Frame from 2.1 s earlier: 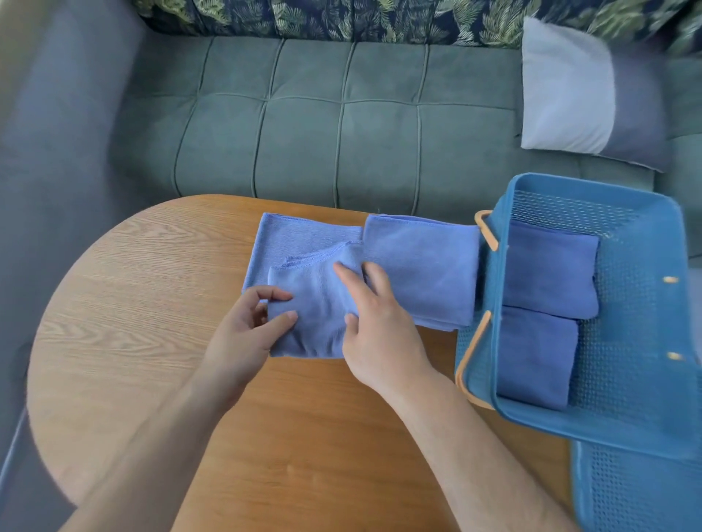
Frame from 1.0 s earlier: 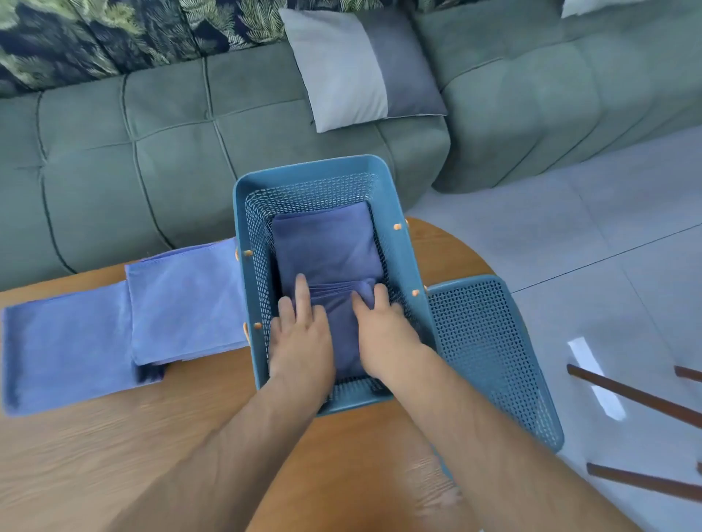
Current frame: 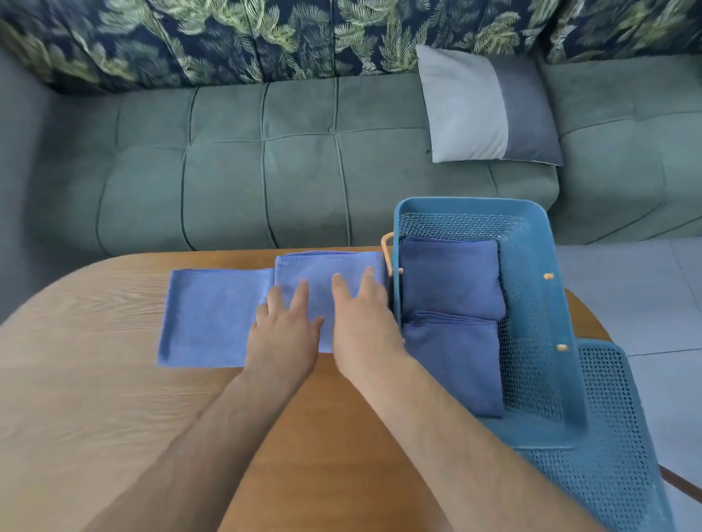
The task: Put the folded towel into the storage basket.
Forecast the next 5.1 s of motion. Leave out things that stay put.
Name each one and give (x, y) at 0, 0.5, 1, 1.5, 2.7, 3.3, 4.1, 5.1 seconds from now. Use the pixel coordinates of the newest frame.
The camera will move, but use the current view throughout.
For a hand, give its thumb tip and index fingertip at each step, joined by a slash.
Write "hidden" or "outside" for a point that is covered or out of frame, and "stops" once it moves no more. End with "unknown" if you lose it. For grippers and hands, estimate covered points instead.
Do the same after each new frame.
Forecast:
folded blue towel: (327, 296) (323, 296) (332, 283) (457, 258) (456, 276) stops
folded blue towel: (216, 316) (216, 316) (216, 316) (216, 316) (216, 316) (216, 316) (206, 330) (465, 365)
left hand: (319, 316)/(300, 276) (302, 318)/(291, 287) (315, 317)/(314, 270) (444, 297)/(439, 268) (304, 312)/(301, 273) (193, 337)/(174, 306) (178, 354)/(180, 307) (441, 378)/(438, 350)
right hand: (346, 327)/(341, 267) (337, 319)/(346, 286) (351, 313)/(361, 265) (470, 295)/(478, 265) (348, 325)/(331, 266) (230, 337)/(249, 295) (248, 351)/(237, 299) (492, 392)/(483, 318)

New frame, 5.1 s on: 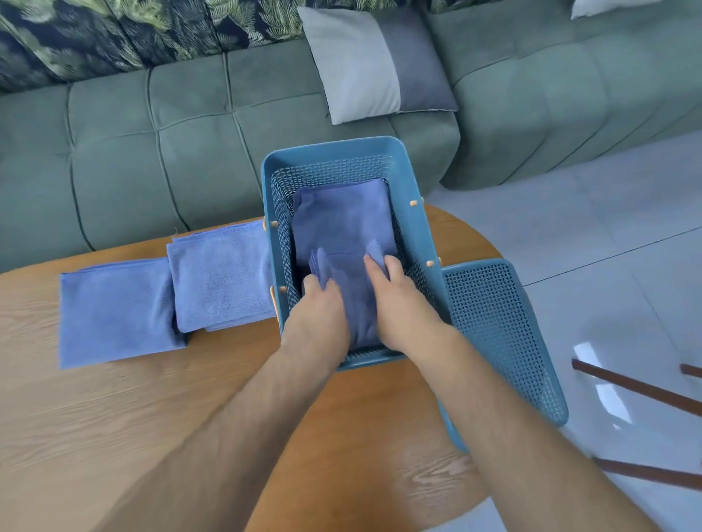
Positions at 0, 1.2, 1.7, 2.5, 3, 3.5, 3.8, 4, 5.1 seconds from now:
folded blue towel: (222, 276) (222, 276) (221, 267) (199, 227) (342, 209) (337, 220) stops
left hand: (335, 316)/(331, 291) (217, 297)/(192, 257) (198, 284)/(189, 267) (191, 265)/(179, 209) (321, 239)/(314, 223) (329, 253)/(320, 198) (324, 234)/(321, 188) (277, 241)/(270, 204) (74, 345)/(72, 310)
right hand: (387, 319)/(370, 255) (220, 281)/(200, 231) (238, 284)/(240, 245) (252, 269)/(230, 191) (368, 244)/(371, 188) (344, 240)/(345, 200) (344, 235)/(346, 193) (303, 245)/(304, 201) (135, 321)/(137, 287)

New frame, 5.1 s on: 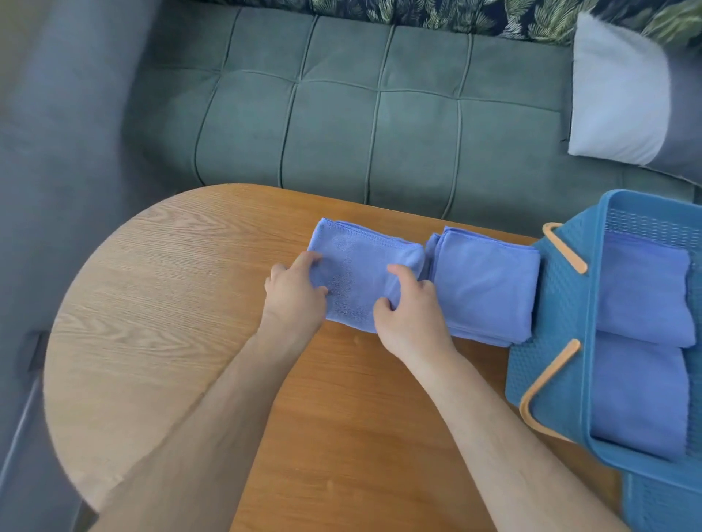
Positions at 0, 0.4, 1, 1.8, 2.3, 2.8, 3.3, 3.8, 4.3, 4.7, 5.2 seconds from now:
folded blue towel: (363, 274) (402, 272) outside (606, 388) (658, 405) stops
folded blue towel: (485, 285) (485, 285) (485, 285) (485, 285) (485, 285) (485, 285) (484, 279) (577, 238) (667, 273) (648, 272) (650, 286)
left hand: (319, 292)/(323, 256) (367, 291)/(379, 240) (690, 420)/outside (580, 404)/(604, 338) (602, 347)/(571, 287) (458, 312)/(441, 270) (458, 297)/(461, 269) (527, 270)/(542, 217) (643, 308)/(630, 267) (609, 300)/(629, 246) (622, 296)/(640, 252)
right hand: (386, 298)/(391, 262) (441, 312)/(442, 249) outside (613, 411)/(619, 340) (641, 358)/(652, 316) (482, 332)/(498, 283) (490, 316)/(500, 281) (590, 290)/(610, 214) (646, 318)/(689, 260) (630, 288)/(665, 247) (651, 294)/(673, 255)

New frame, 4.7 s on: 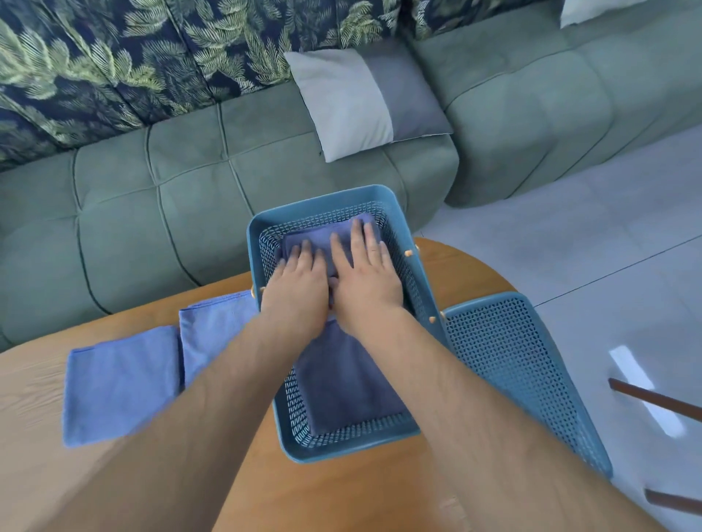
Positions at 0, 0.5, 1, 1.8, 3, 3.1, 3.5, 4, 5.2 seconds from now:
folded blue towel: (121, 384) (121, 384) (121, 384) (108, 391) (354, 363) (353, 370) (350, 366) (329, 384) (329, 384)
folded blue towel: (217, 329) (217, 329) (217, 329) (217, 329) (217, 329) (217, 329) (217, 329) (217, 329) (192, 353)
left hand: (323, 293)/(315, 243) (316, 290)/(313, 247) (145, 354)/(126, 320) (54, 422)/(61, 394) (333, 403)/(324, 366) (337, 395)/(323, 339) (344, 395)/(329, 325) (226, 379)/(213, 333) (167, 387)/(167, 347)
right hand: (331, 276)/(337, 230) (324, 281)/(332, 238) (134, 355)/(149, 309) (130, 396)/(131, 360) (391, 393)/(379, 357) (368, 388)/(354, 332) (356, 398)/(349, 320) (237, 366)/(212, 322) (211, 378)/(203, 342)

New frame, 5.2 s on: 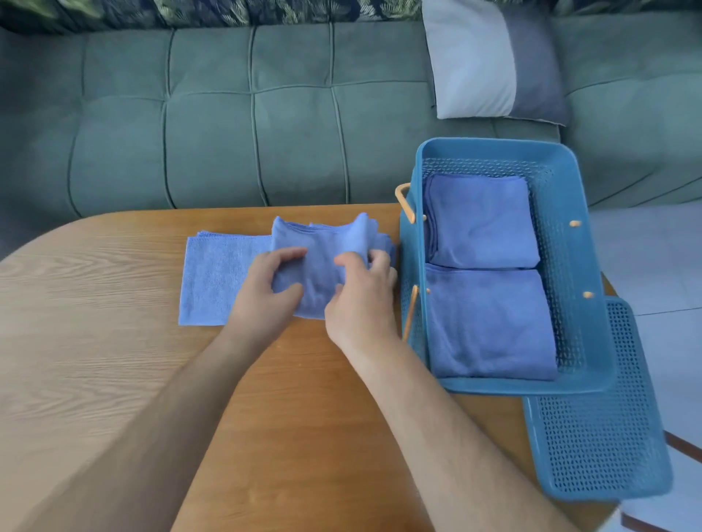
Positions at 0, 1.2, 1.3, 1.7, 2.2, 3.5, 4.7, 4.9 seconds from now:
folded blue towel: (324, 263) (474, 213) (471, 213) (489, 214) stops
folded blue towel: hidden (484, 243) (484, 243) (484, 243) (484, 243) (434, 266) (490, 316) (494, 319)
left hand: (296, 289)/(305, 250) (462, 229)/(453, 186) (458, 230)/(453, 193) (431, 204)/(420, 171) (327, 283)/(313, 249) (391, 307)/(387, 254) (475, 347)/(479, 269) (476, 334)/(464, 275)
right hand: (341, 292)/(336, 256) (470, 228)/(482, 193) (469, 228)/(480, 194) (470, 199)/(487, 150) (347, 315)/(359, 264) (453, 316)/(452, 240) (485, 345)/(495, 272) (500, 327)/(514, 261)

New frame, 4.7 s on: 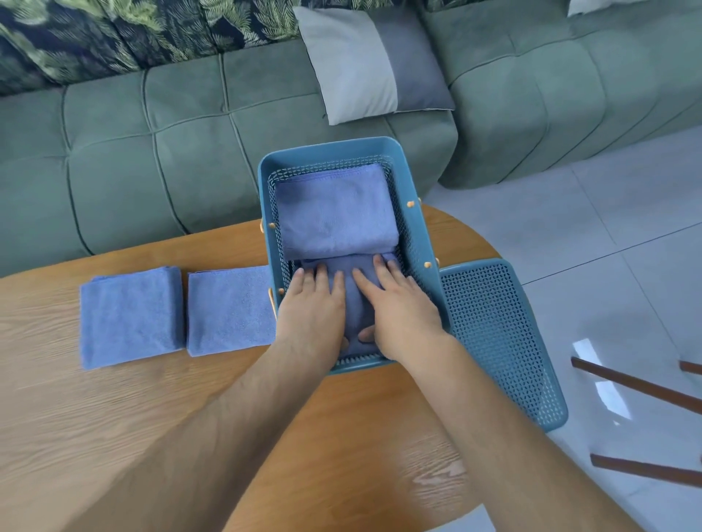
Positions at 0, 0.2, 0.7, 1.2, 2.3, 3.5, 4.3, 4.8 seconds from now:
folded blue towel: (132, 316) (132, 316) (132, 316) (127, 311) (319, 189) (336, 202) stops
folded blue towel: (230, 309) (230, 309) (230, 309) (230, 309) (230, 309) (230, 309) (213, 307) (249, 285)
left hand: (349, 332)/(339, 261) (326, 322)/(309, 271) (149, 329)/(128, 293) (106, 340)/(106, 318) (304, 218)/(303, 173) (209, 240)/(209, 206) (207, 331)/(199, 300) (234, 321)/(211, 267)
right hand: (357, 329)/(356, 261) (341, 310)/(343, 250) (148, 332)/(137, 280) (140, 329)/(145, 303) (355, 222)/(347, 166) (221, 257)/(213, 203) (227, 328)/(232, 290) (286, 306)/(281, 247)

